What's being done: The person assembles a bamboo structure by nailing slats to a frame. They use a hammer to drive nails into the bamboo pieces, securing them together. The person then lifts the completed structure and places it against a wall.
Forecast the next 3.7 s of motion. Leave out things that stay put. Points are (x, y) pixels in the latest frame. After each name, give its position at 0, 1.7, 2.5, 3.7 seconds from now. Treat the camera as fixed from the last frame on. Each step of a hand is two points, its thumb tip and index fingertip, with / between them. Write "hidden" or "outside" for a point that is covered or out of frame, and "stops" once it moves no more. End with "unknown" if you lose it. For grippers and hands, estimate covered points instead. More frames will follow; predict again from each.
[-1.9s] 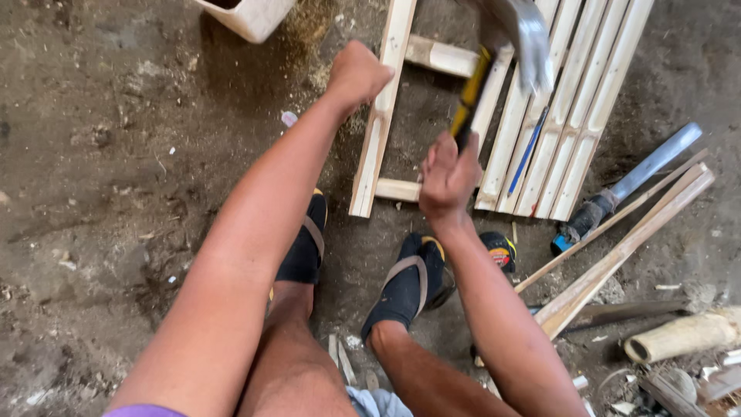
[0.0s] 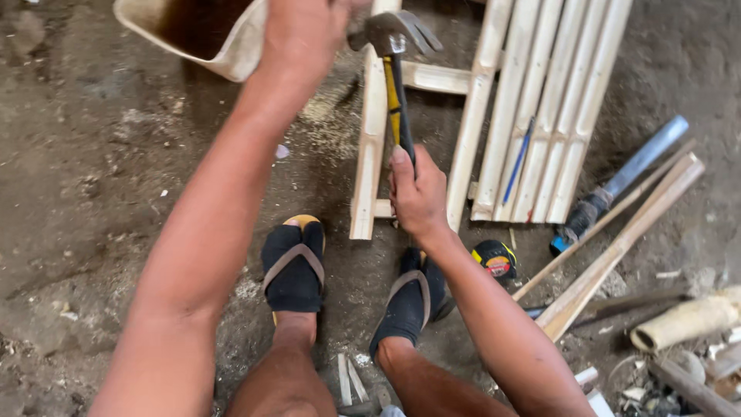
claw hammer with yellow and black handle: (395, 83) (512, 116) (517, 125) (490, 101)
ladder-like bamboo frame: (434, 79) (434, 79) (434, 79) (418, 86)
right hand: (398, 151)/(393, 169) (500, 168)/(492, 178) (497, 175)/(485, 186) (479, 140)/(469, 158)

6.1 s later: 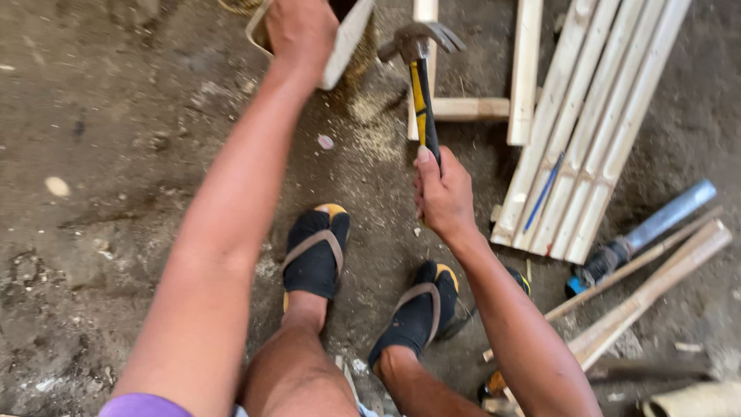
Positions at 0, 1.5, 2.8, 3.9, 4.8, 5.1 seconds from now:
claw hammer with yellow and black handle: (420, 90) (539, 150) (524, 158) (382, 38) (447, 140) (455, 144)
left hand: outside (509, 112)/(515, 114) (499, 165)/(530, 79) (328, 14)/outside (397, 61)/(395, 68) (418, 91)/(412, 98)
right hand: (423, 152)/(418, 169) (523, 192)/(519, 202) (514, 188)/(513, 198) (389, 95)/(395, 110) (445, 177)/(451, 187) (451, 182)/(454, 193)

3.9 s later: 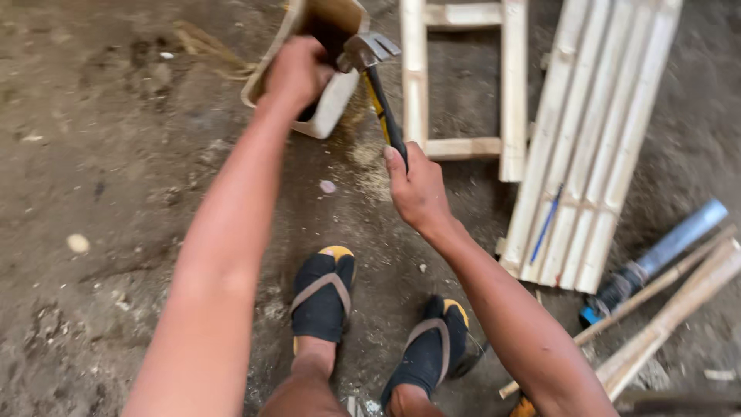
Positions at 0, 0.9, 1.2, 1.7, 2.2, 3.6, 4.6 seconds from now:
claw hammer with yellow and black handle: (379, 98) (448, 183) (456, 187) (456, 188) (455, 185) (457, 190) (443, 190)
left hand: (329, 74)/(328, 56) (394, 114)/(394, 120) (417, 138)/(411, 144) (411, 143)/(413, 140) (412, 147)/(417, 148) (426, 182)/(423, 112) (425, 185)/(418, 114)
right hand: (388, 150)/(395, 161) (448, 220)/(455, 228) (454, 224)/(458, 234) (453, 228)/(460, 236) (454, 229)/(458, 238) (456, 233)/(466, 242) (444, 232)/(456, 237)

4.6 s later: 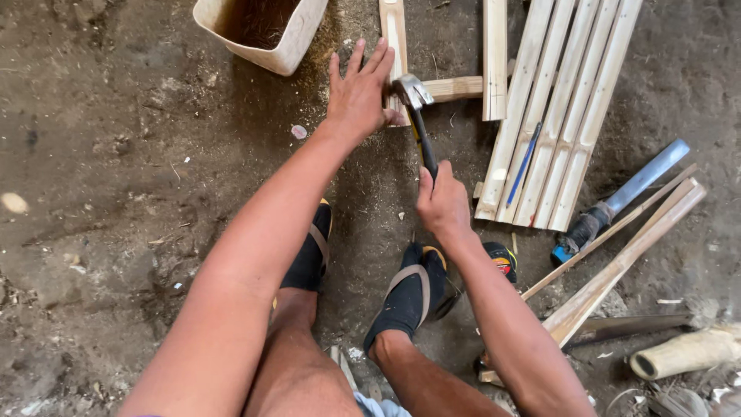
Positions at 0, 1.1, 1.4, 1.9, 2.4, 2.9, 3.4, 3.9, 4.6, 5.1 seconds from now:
claw hammer with yellow and black handle: (420, 130) (529, 180) (569, 112) (551, 114) stops
ladder-like bamboo frame: (445, 35) (445, 35) (445, 35) (426, 20) (304, 13) (298, 91) (285, 109) (319, 165) (324, 161) (324, 161)
cream plastic nail container: (262, 25) (262, 25) (262, 25) (272, 4) hidden hidden hidden hidden hidden hidden
single bamboo slat: (602, 235) (602, 235) (602, 235) (602, 235) (602, 235) (602, 235) (602, 235) (602, 235) (602, 235) (575, 249)
bunch of long bamboo slats: (619, 263) (619, 263) (619, 263) (619, 263) (619, 263) (619, 263) (619, 263) (619, 263) (619, 263) (584, 271)
left hand: (401, 128)/(391, 48) (462, 172)/(460, 170) (469, 122)/(468, 117) (276, 60)/(267, 16) (100, 34)/(58, 10) (294, 156)/(294, 140) (286, 176)/(281, 162) (310, 229)/(310, 211) (535, 267)/(541, 260) (560, 285)/(557, 275)
right hand: (423, 173)/(435, 179) (509, 219)/(528, 213) (536, 150)/(568, 140) (371, 99)/(392, 82) (346, 146)/(347, 116) (391, 140)/(391, 136) (365, 167)/(372, 156) (390, 216)/(398, 203) (560, 249)/(556, 245) (552, 286)/(563, 293)

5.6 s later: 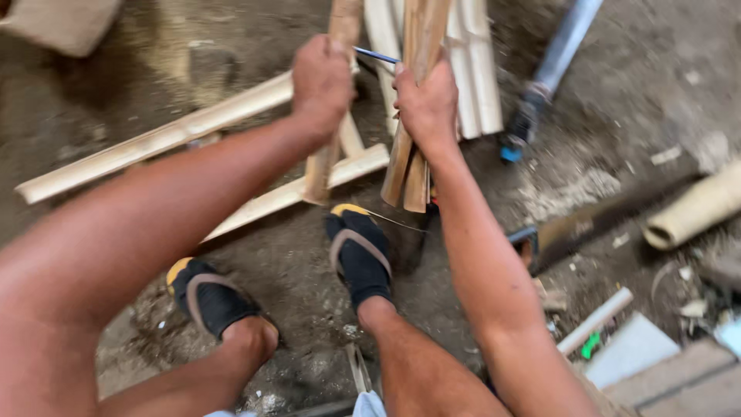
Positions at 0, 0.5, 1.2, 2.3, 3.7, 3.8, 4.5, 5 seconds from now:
claw hammer with yellow and black handle: (409, 19) (409, 19) (417, 26) (386, 103) (196, 12) (262, 14) (368, 56) (409, 143)
cream plastic nail container: (64, 21) (64, 21) (64, 21) hidden outside outside (260, 14) (260, 14)
single bamboo slat: (336, 70) (148, 51) (343, 68) (223, 171) (218, 176) stops
bunch of long bamboo slats: (419, 81) (167, 24) (156, 88) stops
left hand: (336, 44)/(340, 57) (148, 45)/(169, 71) (342, 89)/(317, 78) (204, 195)/(201, 165) outside (197, 2)/(206, 5) outside (338, 86)/(337, 83)
right hand: (399, 75)/(416, 57) outside/(266, 0) (413, 44)/(434, 30) (375, 111)/(378, 106) (199, 27)/(204, 16) (254, 21)/(262, 6) (356, 68)/(356, 51) (401, 164)/(402, 125)

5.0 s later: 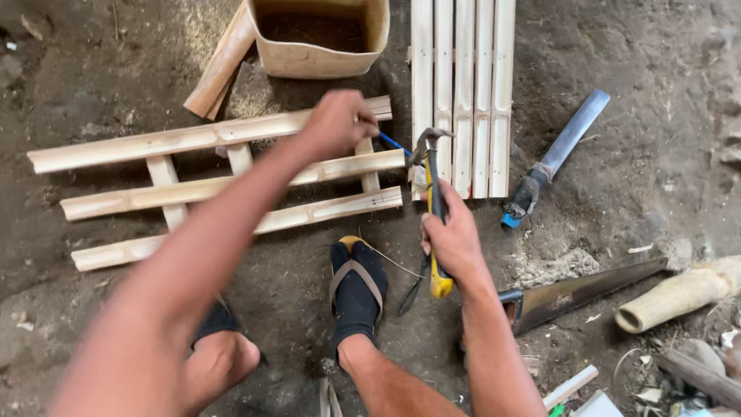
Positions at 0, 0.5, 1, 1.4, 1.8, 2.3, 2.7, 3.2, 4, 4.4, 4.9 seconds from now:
claw hammer with yellow and black handle: (434, 197) (418, 200) (405, 191) (402, 195) (415, 193) (420, 192) (402, 196) (414, 204) (392, 196) stops
left hand: (375, 131)/(375, 128) (368, 151)/(370, 143) (367, 152)/(368, 151) (366, 154)/(369, 150) (365, 168)/(362, 143) stops
right hand: (422, 214)/(428, 178) (410, 219)/(418, 182) (404, 228)/(401, 223) (395, 223)/(404, 223) (413, 223)/(416, 232) (417, 223)/(413, 235) (402, 237)/(405, 237) (404, 228)/(408, 229) (397, 227)/(404, 230) stops

